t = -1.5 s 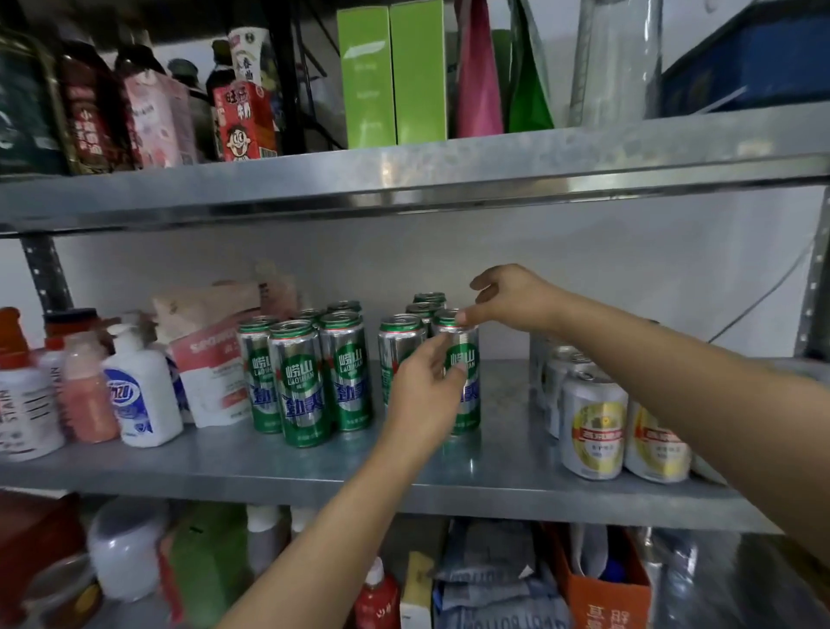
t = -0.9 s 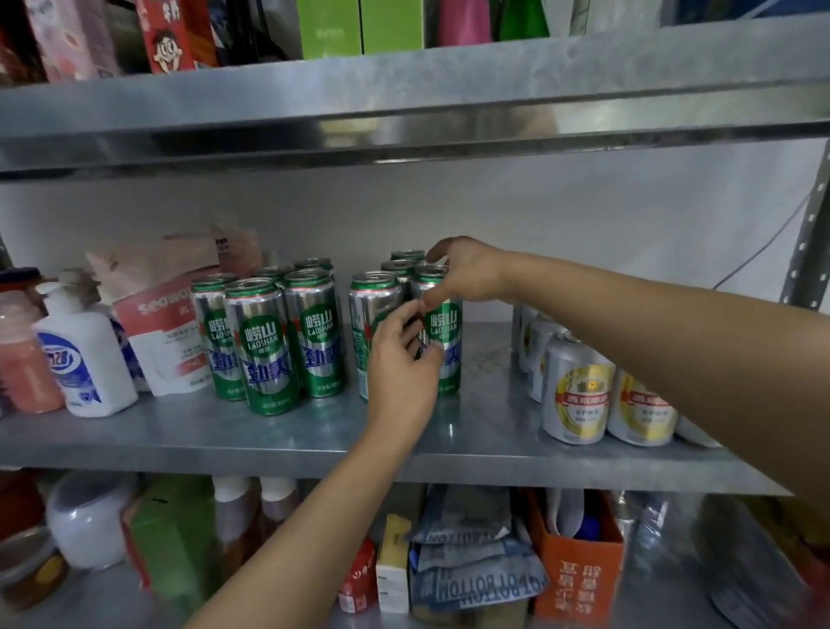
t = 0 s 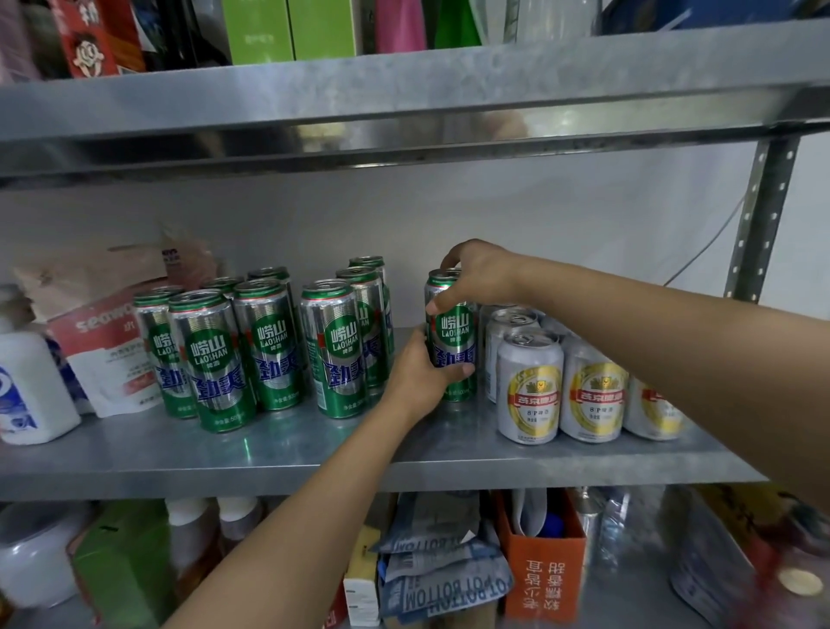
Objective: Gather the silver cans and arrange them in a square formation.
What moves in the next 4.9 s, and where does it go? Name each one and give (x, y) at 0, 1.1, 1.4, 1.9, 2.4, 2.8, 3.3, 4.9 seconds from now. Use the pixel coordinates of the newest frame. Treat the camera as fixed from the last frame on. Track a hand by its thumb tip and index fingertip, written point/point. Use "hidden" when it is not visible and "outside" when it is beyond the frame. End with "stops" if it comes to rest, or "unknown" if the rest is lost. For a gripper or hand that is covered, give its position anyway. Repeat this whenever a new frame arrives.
tall green and silver Laoshan can: (451, 335) (433, 279) stops
tall green and silver Laoshan can: (333, 349) (333, 349) (329, 344) (366, 357) (451, 348) (455, 344) (458, 330) (455, 327)
tall green and silver Laoshan can: (366, 324) (366, 324) (366, 324) (366, 324) (366, 324) (366, 324) (366, 324) (336, 325)
left hand: (474, 365)/(443, 327) (377, 369)/(359, 341) (365, 375)/(307, 344) (403, 388)/(350, 366) (485, 387)/(434, 357) (486, 409)/(441, 353) (487, 389)/(444, 341) (369, 350)/(347, 330)
right hand: (428, 310)/(446, 279) (396, 253)/(424, 216) (348, 349)/(382, 315) (330, 335)/(362, 292) (433, 337)/(436, 275) (443, 350)/(438, 288) (443, 327)/(445, 289) (360, 348)/(382, 332)

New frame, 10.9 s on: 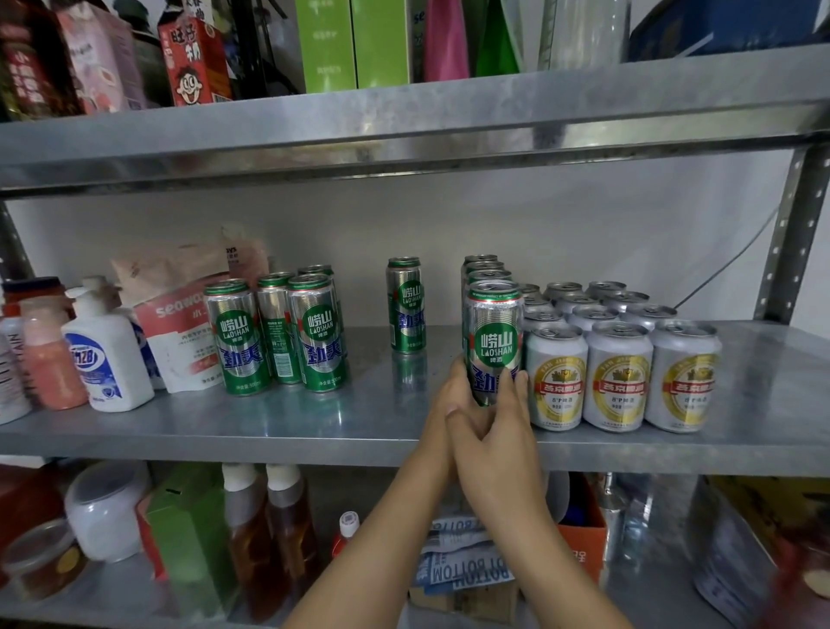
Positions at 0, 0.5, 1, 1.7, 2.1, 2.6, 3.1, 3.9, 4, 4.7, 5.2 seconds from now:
tall green and silver Laoshan can: (318, 333) (318, 333) (318, 333) (318, 333) (313, 328) (360, 335) (436, 347) stops
right hand: (455, 402)/(510, 360) (448, 409)/(497, 363) (431, 409)/(479, 359) (365, 351)/(398, 315) (295, 350)/(325, 320) (337, 354)/(373, 331) (445, 409)/(460, 377) (444, 409)/(459, 374) (430, 407)/(445, 369) (373, 248)/(374, 232) (407, 247)/(412, 224)

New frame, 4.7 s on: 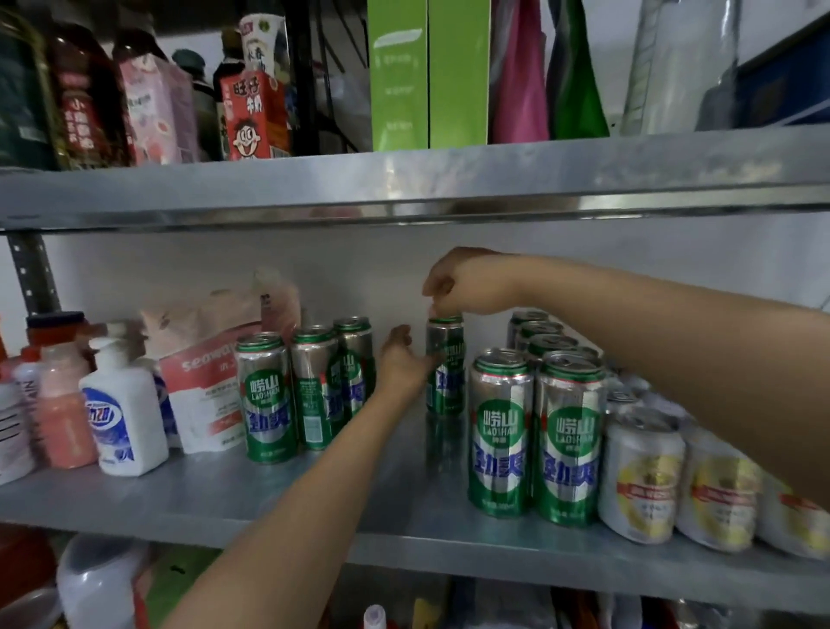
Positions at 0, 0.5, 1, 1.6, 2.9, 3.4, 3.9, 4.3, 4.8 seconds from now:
tall green and silver Laoshan can: (501, 433) (501, 433) (501, 433) (501, 433) (489, 390) (487, 389) (488, 330) stops
tall green and silver Laoshan can: (445, 363) (457, 358) (464, 363) (501, 342) (487, 326) stops
left hand: (448, 350)/(407, 327) (469, 367)/(458, 355) (477, 384)/(474, 354) (476, 371)/(482, 366) (513, 447)/(475, 383) (510, 434)/(476, 375) (430, 430)/(407, 383) (284, 425)/(221, 400) (285, 446)/(262, 425)
right hand: (426, 310)/(424, 290) (458, 307)/(460, 280) (461, 347)/(476, 330) (464, 351)/(486, 340) (487, 319)/(494, 331) (481, 319)/(495, 332) (368, 315)/(370, 307) (299, 417)/(315, 394) (280, 436)/(290, 413)

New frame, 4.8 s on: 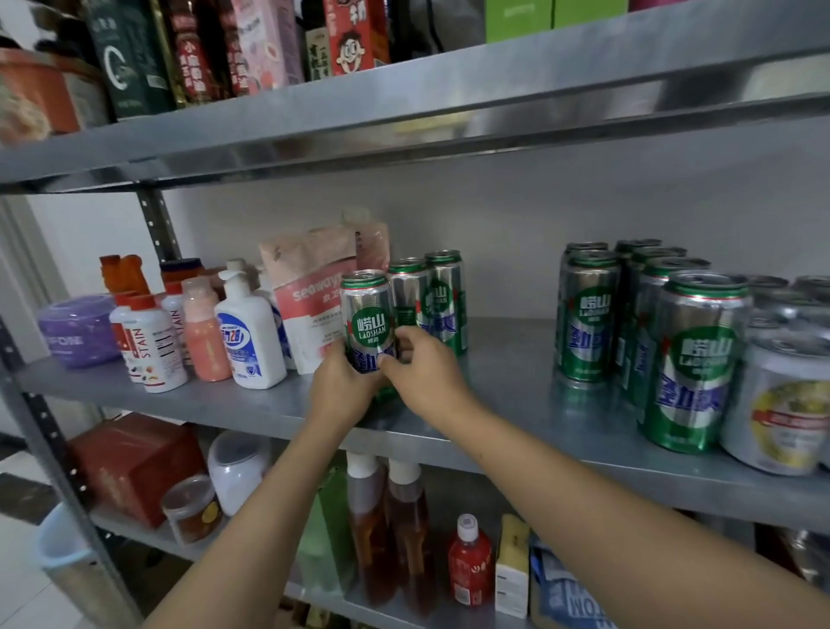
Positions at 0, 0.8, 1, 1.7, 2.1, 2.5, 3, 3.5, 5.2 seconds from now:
tall green and silver Laoshan can: (370, 331) (575, 333) (581, 331) (587, 259) stops
tall green and silver Laoshan can: (411, 298) (411, 298) (411, 298) (411, 298) (411, 312) (409, 310) (535, 337) (623, 357) (622, 329)
left hand: (387, 367)/(366, 348) (603, 376)/(561, 365) (609, 381)/(575, 362) (552, 370)/(535, 340) (436, 342)/(390, 323) (427, 335)/(392, 323) (557, 397)/(528, 355) (610, 409)/(593, 361) (551, 344)/(541, 329)
right hand: (385, 356)/(391, 337) (566, 399)/(590, 351) (567, 396)/(590, 352) (556, 372)/(571, 339) (432, 337)/(446, 324) (424, 337)/(426, 336) (537, 385)/(566, 349) (610, 427)/(633, 377) (541, 379)/(563, 335)

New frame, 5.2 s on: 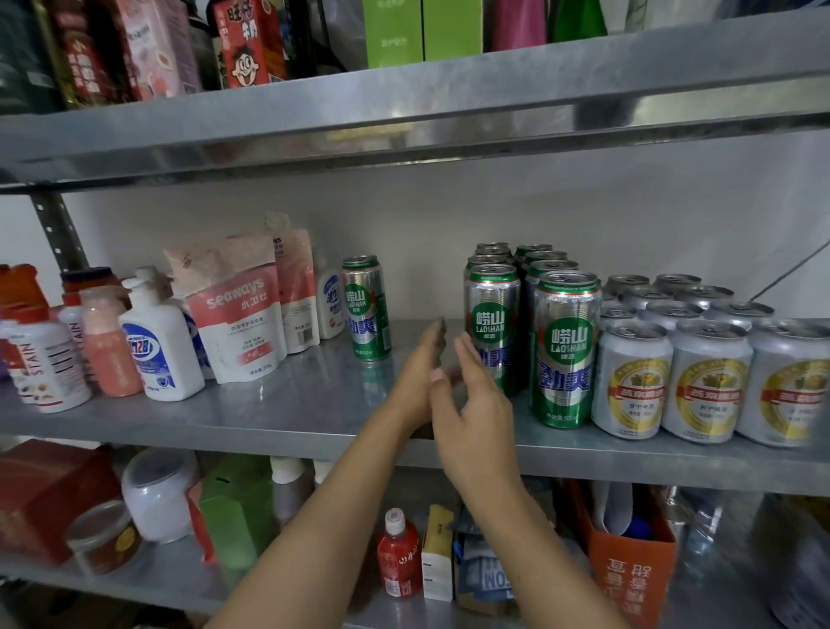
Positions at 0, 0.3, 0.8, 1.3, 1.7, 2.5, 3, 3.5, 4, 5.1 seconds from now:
tall green and silver Laoshan can: (367, 307) (365, 305) (364, 309) (388, 324) (479, 347) (503, 354) (502, 352) (505, 354) (501, 350) (513, 358)
left hand: (455, 340)/(450, 328) (383, 328)/(340, 301) (371, 339)/(366, 324) (390, 391)/(385, 347) (481, 405)/(468, 363) (518, 397)/(488, 366) (529, 400)/(493, 351) (511, 333)/(456, 303) (487, 342)/(481, 320) (706, 392)/(693, 329)
right hand: (438, 371)/(459, 331) (391, 340)/(408, 321) (347, 332)/(374, 312) (366, 374)/(397, 350) (458, 389)/(492, 385) (523, 394)/(535, 402) (530, 399)/(525, 397) (504, 435)/(525, 360) (473, 440)/(496, 366) (724, 379)/outside

